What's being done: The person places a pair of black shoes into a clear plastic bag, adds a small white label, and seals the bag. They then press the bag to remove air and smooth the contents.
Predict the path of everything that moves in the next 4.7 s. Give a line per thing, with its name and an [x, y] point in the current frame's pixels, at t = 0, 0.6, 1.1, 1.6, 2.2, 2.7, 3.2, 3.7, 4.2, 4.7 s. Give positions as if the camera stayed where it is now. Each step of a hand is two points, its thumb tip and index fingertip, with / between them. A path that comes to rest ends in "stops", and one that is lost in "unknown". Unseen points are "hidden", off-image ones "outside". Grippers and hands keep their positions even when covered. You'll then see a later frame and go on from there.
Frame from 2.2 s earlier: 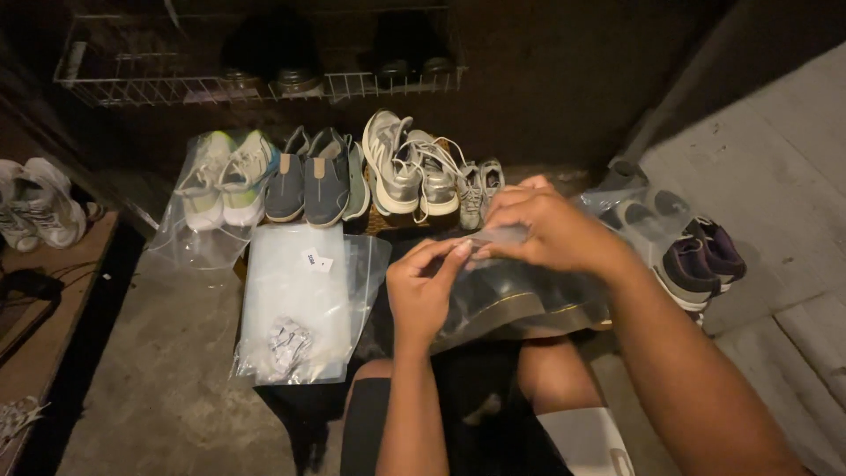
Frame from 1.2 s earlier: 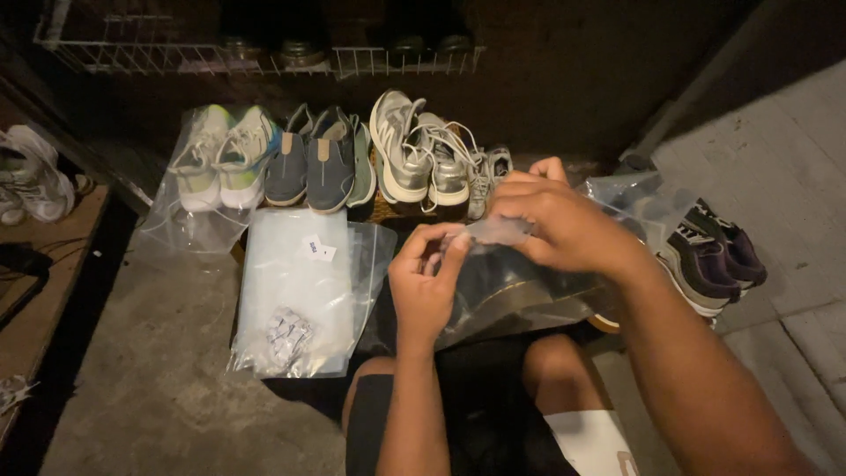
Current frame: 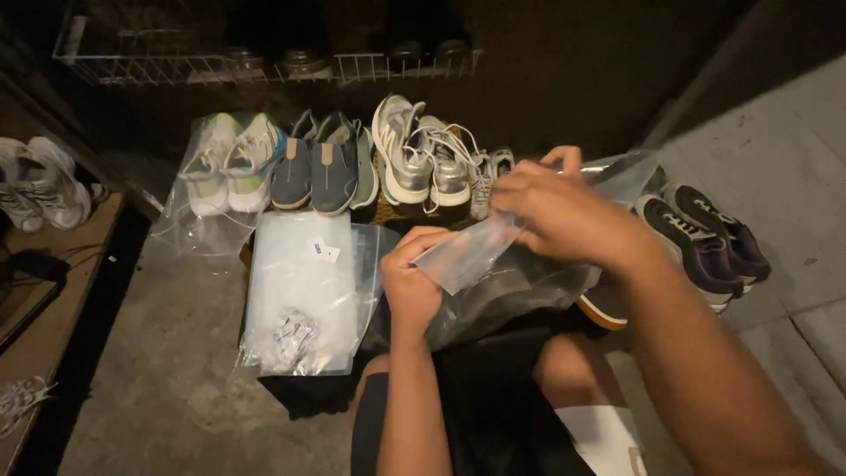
clear plastic bag containing black shoes: [513, 274] [510, 273] [509, 267] [498, 267] [494, 270] [496, 272] [494, 266] [496, 263] [493, 263] [480, 261]
left hand: [462, 246]/[459, 240] [460, 249]/[466, 247] [455, 236]/[464, 227] [466, 226]/[474, 221] [481, 231]/[481, 219] [486, 235]/[496, 223] [478, 230]/[487, 225] [470, 231]/[481, 226] [498, 231]/[492, 210] [533, 209]/[537, 204]
right hand: [522, 237]/[500, 223] [533, 230]/[519, 225] [530, 214]/[516, 214] [529, 213]/[510, 206] [529, 219]/[515, 217] [539, 224]/[534, 215] [565, 232]/[568, 135] [578, 192]/[578, 183] [569, 195]/[574, 187] [563, 195]/[566, 191]

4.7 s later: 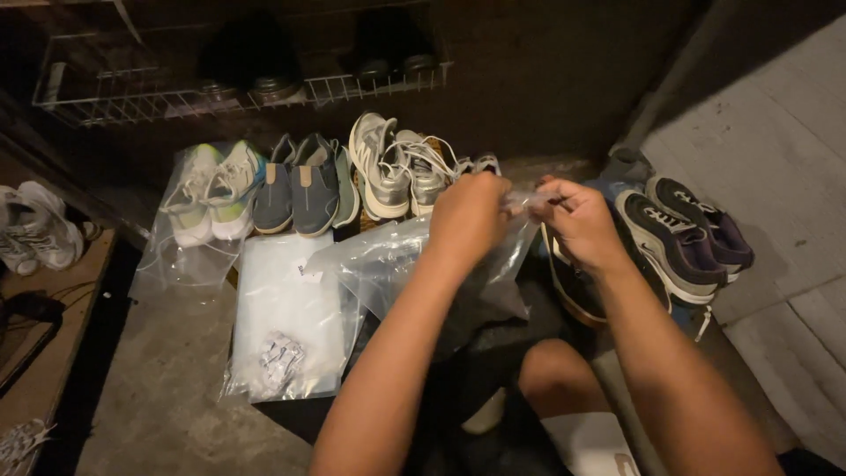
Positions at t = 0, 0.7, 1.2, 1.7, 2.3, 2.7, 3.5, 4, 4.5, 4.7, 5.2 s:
clear plastic bag containing black shoes: [456, 274] [456, 277] [463, 284] [462, 290] [463, 288] stops
left hand: [501, 218]/[505, 213] [514, 229]/[512, 220] [502, 239]/[499, 229] [496, 237]/[497, 230] [492, 226]/[497, 219] [482, 239]/[487, 236] [490, 242]/[493, 238] [489, 233]/[501, 238] [491, 236]/[507, 240] [496, 235]/[510, 238] [493, 244]/[494, 236]
right hand: [532, 201]/[535, 197] [543, 212]/[543, 206] [552, 214]/[556, 213] [538, 229]/[544, 225] [530, 221]/[535, 212] [518, 222]/[527, 224] [532, 229]/[539, 220] [531, 229]/[537, 220] [524, 238]/[535, 222] [525, 239]/[533, 223] [538, 245]/[540, 223]

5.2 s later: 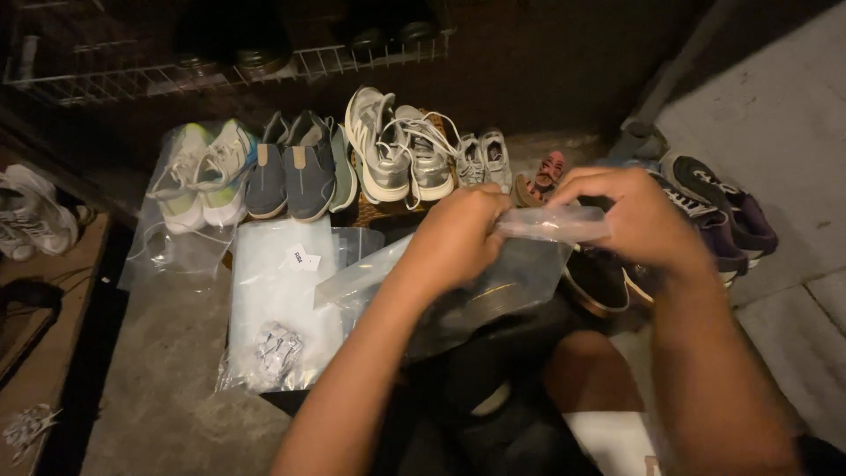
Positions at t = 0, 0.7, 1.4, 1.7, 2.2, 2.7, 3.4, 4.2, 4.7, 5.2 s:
left hand: [499, 238]/[501, 228] [478, 241]/[476, 236] [480, 249]/[478, 246] [479, 250]/[484, 243] [480, 254]/[478, 246] [465, 247]/[459, 239] [450, 245]/[450, 233] [436, 252]/[436, 237] [415, 260]/[414, 253] [400, 262]/[407, 260]
right hand: [549, 240]/[551, 214] [559, 223]/[543, 218] [562, 231]/[526, 222] [560, 232]/[521, 222] [561, 234]/[529, 224] [535, 226]/[527, 217] [507, 231]/[497, 221] [489, 240]/[480, 234] [467, 245]/[455, 244] [443, 259]/[442, 249]

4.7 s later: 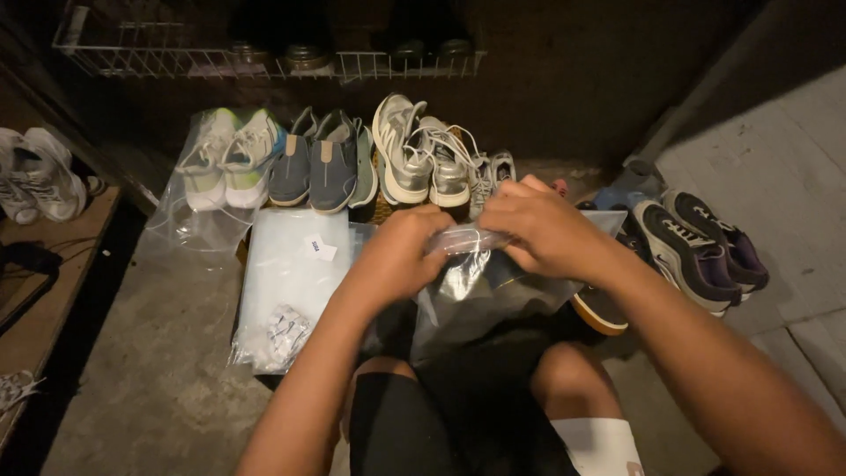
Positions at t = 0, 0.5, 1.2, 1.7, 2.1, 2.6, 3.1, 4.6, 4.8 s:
clear plastic bag containing black shoes: [494, 288] [495, 289] [498, 283] [524, 249] [522, 332] [522, 337] [516, 325] [493, 307] [492, 308]
left hand: [449, 250]/[448, 244] [434, 251]/[441, 249] [421, 254]/[428, 249] [440, 214]/[460, 202] [475, 417]/[490, 408] [500, 310]/[466, 287] [509, 328]/[468, 288] [464, 270]/[453, 252] [477, 286]/[451, 262]
right hand: [497, 243]/[487, 240] [476, 251]/[476, 243] [536, 241]/[537, 232] [636, 220]/[630, 194] [625, 396]/[611, 388] [534, 309]/[523, 287] [545, 306]/[565, 294] [531, 262]/[528, 251] [534, 277]/[537, 271]

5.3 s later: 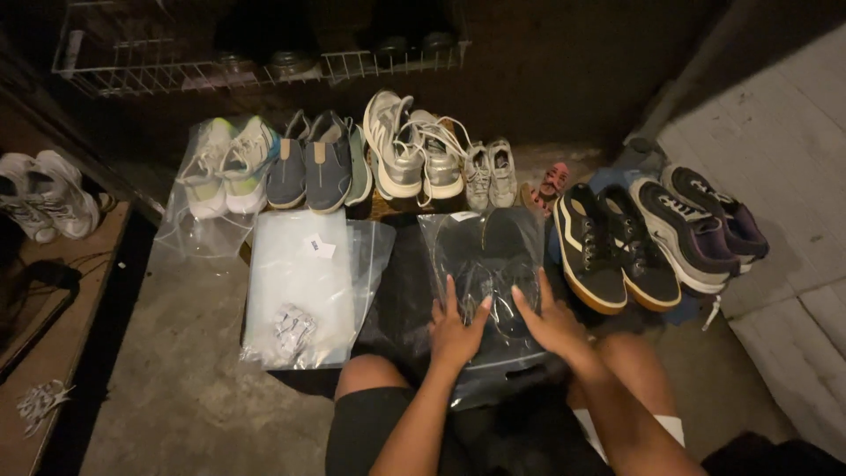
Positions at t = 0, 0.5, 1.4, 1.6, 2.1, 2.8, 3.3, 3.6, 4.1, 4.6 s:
left hand: [490, 299]/[448, 278] [486, 301]/[456, 275] [470, 250]/[465, 240] [456, 248]/[448, 238] [466, 273]/[441, 259] [461, 300]/[433, 321] [443, 297]/[426, 299] [484, 302]/[471, 275] [481, 287]/[461, 263] [466, 268]/[450, 251]
right hand: [512, 291]/[539, 275] [512, 294]/[531, 255] [489, 240]/[481, 236] [503, 236]/[504, 228] [530, 261]/[531, 257] [528, 294]/[557, 284] [542, 285]/[558, 272] [493, 302]/[490, 272] [505, 272]/[500, 255] [506, 251]/[510, 242]

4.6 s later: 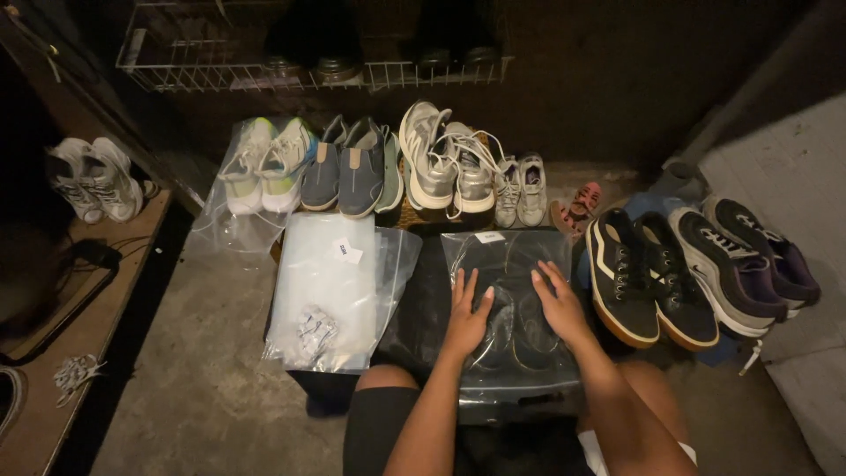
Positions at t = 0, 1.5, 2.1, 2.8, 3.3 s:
clear plastic bag containing black shoes: [512, 316] [510, 303] [501, 296] [483, 287] [490, 279]
left hand: [491, 288]/[476, 269] [491, 299]/[460, 301] [462, 299]/[461, 249] [490, 282]/[431, 280] [539, 298]/[468, 304]
right hand: [533, 273]/[537, 264] [534, 288]/[565, 282] [482, 328]/[550, 301] [508, 268]/[511, 232] [521, 246]/[519, 244]

